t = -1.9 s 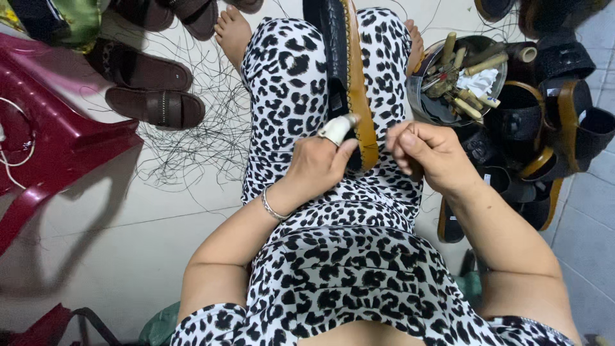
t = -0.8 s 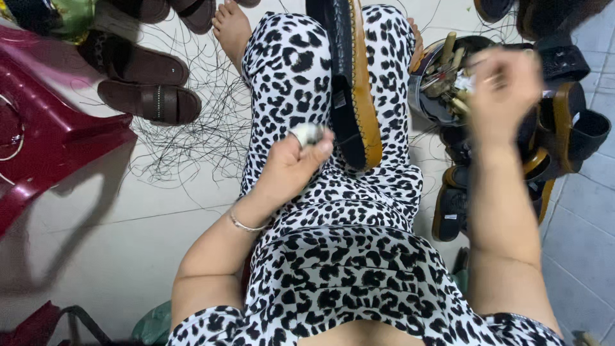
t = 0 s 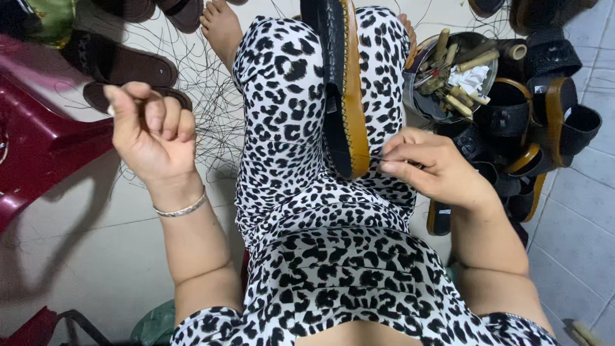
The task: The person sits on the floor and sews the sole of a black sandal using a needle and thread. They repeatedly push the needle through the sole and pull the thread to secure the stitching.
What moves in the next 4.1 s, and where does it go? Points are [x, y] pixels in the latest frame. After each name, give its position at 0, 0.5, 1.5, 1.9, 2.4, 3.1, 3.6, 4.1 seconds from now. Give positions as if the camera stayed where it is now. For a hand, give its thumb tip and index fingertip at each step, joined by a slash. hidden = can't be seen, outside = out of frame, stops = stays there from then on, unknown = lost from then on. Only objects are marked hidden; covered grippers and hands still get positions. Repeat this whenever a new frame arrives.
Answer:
black sandal with tan sole: [343, 86] [343, 86] [346, 71] [344, 68] [344, 70] [345, 74] [336, 66] [329, 70]
wooden-handled sewing awl needle: [386, 161] [421, 140] [387, 143] [370, 139] [371, 146] [425, 133] [505, 147] [571, 158]
black sewing thread: [375, 159] [378, 145] [351, 149] [349, 147] [356, 150] [388, 137] [398, 143] [411, 140]
left hand: [113, 94]/[145, 87] [207, 86]/[224, 82] [373, 170]/[347, 109] [372, 165]/[351, 104] [354, 159]/[353, 149] [359, 145]/[350, 110] [373, 151]/[360, 103] [179, 116]/[205, 134]
right hand: [384, 165]/[376, 169] [424, 104]/[412, 134] [398, 153]/[369, 136] [369, 147]/[374, 139] [369, 147]/[379, 142] [443, 144]/[414, 109] [451, 136]/[433, 162] outside

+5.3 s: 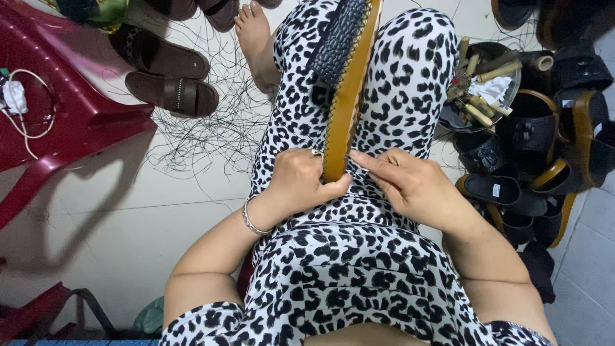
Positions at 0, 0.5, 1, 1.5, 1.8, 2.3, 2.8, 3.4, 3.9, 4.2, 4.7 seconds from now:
black sandal with tan sole: [346, 82] [343, 85] [339, 88] [353, 85] [355, 84] [354, 85] [359, 93] [358, 83] [356, 80] [361, 80] [357, 78]
wooden-handled sewing awl needle: [370, 167] [360, 169] [355, 173] [376, 163] [379, 159] [381, 160] [396, 170] [393, 177] [394, 166] [401, 174] outside
black sewing thread: [319, 154] [318, 161] [320, 165] [319, 154] [324, 166] [334, 154] [345, 166] [334, 160] [372, 163] [376, 161] [439, 185]
left hand: [353, 180]/[313, 185] [352, 188]/[315, 189] [358, 194]/[319, 192] [304, 142]/[309, 132] [310, 194]/[314, 186] [337, 164]/[340, 141] [348, 174]/[351, 149] [373, 188]/[344, 140] [384, 187]/[347, 143] [373, 183]/[352, 152] [364, 181]/[345, 161]
right hand: [374, 174]/[355, 158] [359, 171]/[347, 161] [352, 170]/[346, 160] [355, 166]/[359, 130] [365, 165]/[365, 137] [366, 165]/[365, 136] [397, 175]/[377, 150] [402, 187]/[381, 162] [394, 173]/[399, 133] [420, 146]/[401, 159] [610, 195]/[591, 194]

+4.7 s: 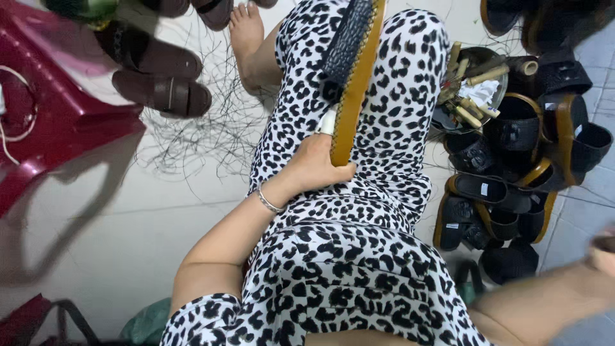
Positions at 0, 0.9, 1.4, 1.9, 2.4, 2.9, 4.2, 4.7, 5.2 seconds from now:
black sandal with tan sole: [352, 72] [364, 67] [371, 65] [391, 83] [383, 127] [375, 100] [376, 116] [384, 114] [380, 111]
wooden-handled sewing awl needle: [603, 244] [398, 176] [413, 160] [431, 141] [452, 119] [418, 135] [417, 134] [433, 132] [411, 118]
black sewing thread: [432, 181] [371, 158] hidden hidden hidden [223, 132] [376, 121] [384, 119] [380, 117]
left hand: [359, 176]/[339, 158] [370, 172]/[347, 154] [367, 165]/[349, 122] [364, 154]/[352, 164] [391, 90]/[399, 45] [159, 124]/[153, 122] [393, 109]/[402, 83] [407, 105]/[404, 75] [400, 105]/[398, 76]
right hand: [594, 185]/[578, 183] [420, 145]/[394, 167] [444, 120]/[450, 107] [430, 40]/outside [421, 111]/[434, 70] [396, 118]/[421, 89] [424, 146]/[404, 120] [457, 154]/[419, 115] [410, 126]/[417, 111]

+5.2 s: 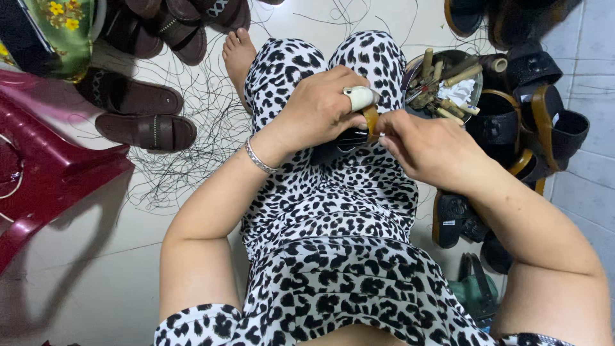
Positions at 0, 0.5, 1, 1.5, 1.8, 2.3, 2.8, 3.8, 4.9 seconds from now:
black sandal with tan sole: [352, 133] [350, 116] [350, 116] [352, 120] [352, 117] [353, 123] [344, 127] stops
wooden-handled sewing awl needle: [383, 135] [374, 147] [372, 142] [443, 152] [408, 164] [403, 175] [357, 162] [399, 166] [394, 146]
black sewing thread: [354, 136] [360, 153] [356, 148] [401, 147] [385, 142] [383, 143] [349, 159] [342, 141] [345, 143]
left hand: [371, 123]/[365, 96] [361, 171]/[357, 168] [343, 158]/[349, 155] [356, 147]/[361, 124] [365, 146]/[352, 107] [340, 130]/[345, 120] [355, 168]/[355, 151] [168, 75]/[199, 69] [255, 112]/[245, 99]
right hand: [383, 143]/[388, 128] [388, 147]/[378, 133] [385, 144]/[375, 131] [458, 177]/[429, 135] [404, 146]/[403, 164] [407, 145]/[402, 159] [362, 170]/[351, 157] [395, 154]/[378, 161] [411, 155]/[381, 132]

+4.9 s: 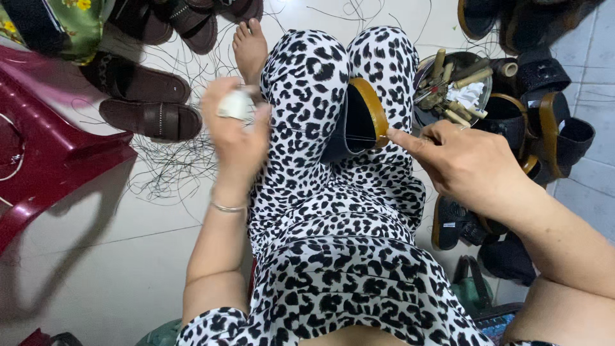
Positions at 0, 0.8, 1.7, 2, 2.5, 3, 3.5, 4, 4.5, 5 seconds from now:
black sandal with tan sole: [357, 123] [372, 113] [378, 120] [371, 119] [364, 120] [360, 122] stops
wooden-handled sewing awl needle: [406, 144] [397, 131] [414, 146] [466, 150] [439, 166] [410, 183] [402, 166] [395, 152] [430, 139] [435, 145]
black sewing thread: [356, 138] [370, 133] [343, 141] [420, 143] [421, 151] [385, 160] [356, 149] [264, 99] [360, 137] [356, 144]
left hand: [266, 103]/[257, 90] [393, 144]/[374, 88] [371, 146]/[373, 120] [362, 138]/[357, 130] [353, 130]/[361, 117] [344, 147]/[344, 123] [330, 153]/[329, 165] [221, 75]/[258, 56] [299, 87]/[317, 83] [208, 97]/[211, 104]
right hand: [421, 154]/[393, 129] [402, 136]/[404, 120] [444, 161]/[402, 136] [490, 162]/[463, 127] [519, 176]/[513, 196] [400, 171]/[388, 177] [551, 59]/[547, 67] [394, 163]/[386, 149] [449, 97]/[428, 129] [428, 165]/[411, 123]

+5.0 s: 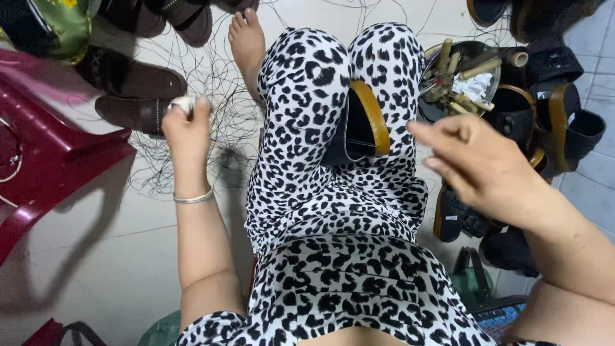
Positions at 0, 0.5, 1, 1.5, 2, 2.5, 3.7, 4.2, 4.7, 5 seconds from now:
black sandal with tan sole: [359, 125] [367, 125] [378, 118] [369, 117] [374, 117] [363, 118] [360, 126] stops
wooden-handled sewing awl needle: [437, 152] [408, 149] [409, 145] [389, 140] [410, 150] [422, 158] hidden [396, 141] [421, 142] [424, 156]
black sewing thread: [356, 144] [361, 146] [378, 140] [371, 140] [351, 148] [395, 143] [353, 151] [245, 110] [361, 148] [373, 154]
left hand: [202, 99]/[206, 105] [381, 164]/[358, 98] [396, 152]/[377, 100] [352, 137]/[354, 140] [376, 160]/[370, 152] [368, 139]/[379, 128] [321, 144]/[333, 145] [185, 84]/[223, 69] [248, 83]/[272, 78] [357, 158]/[358, 133]
right hand: [429, 170]/[412, 130] [430, 161]/[396, 136] [450, 152]/[403, 125] [417, 140]/[394, 126] [445, 156]/[405, 132] [415, 148]/[421, 167] outside/[580, 12] [395, 151]/[380, 130] [421, 98]/[410, 132] [395, 152]/[386, 144]

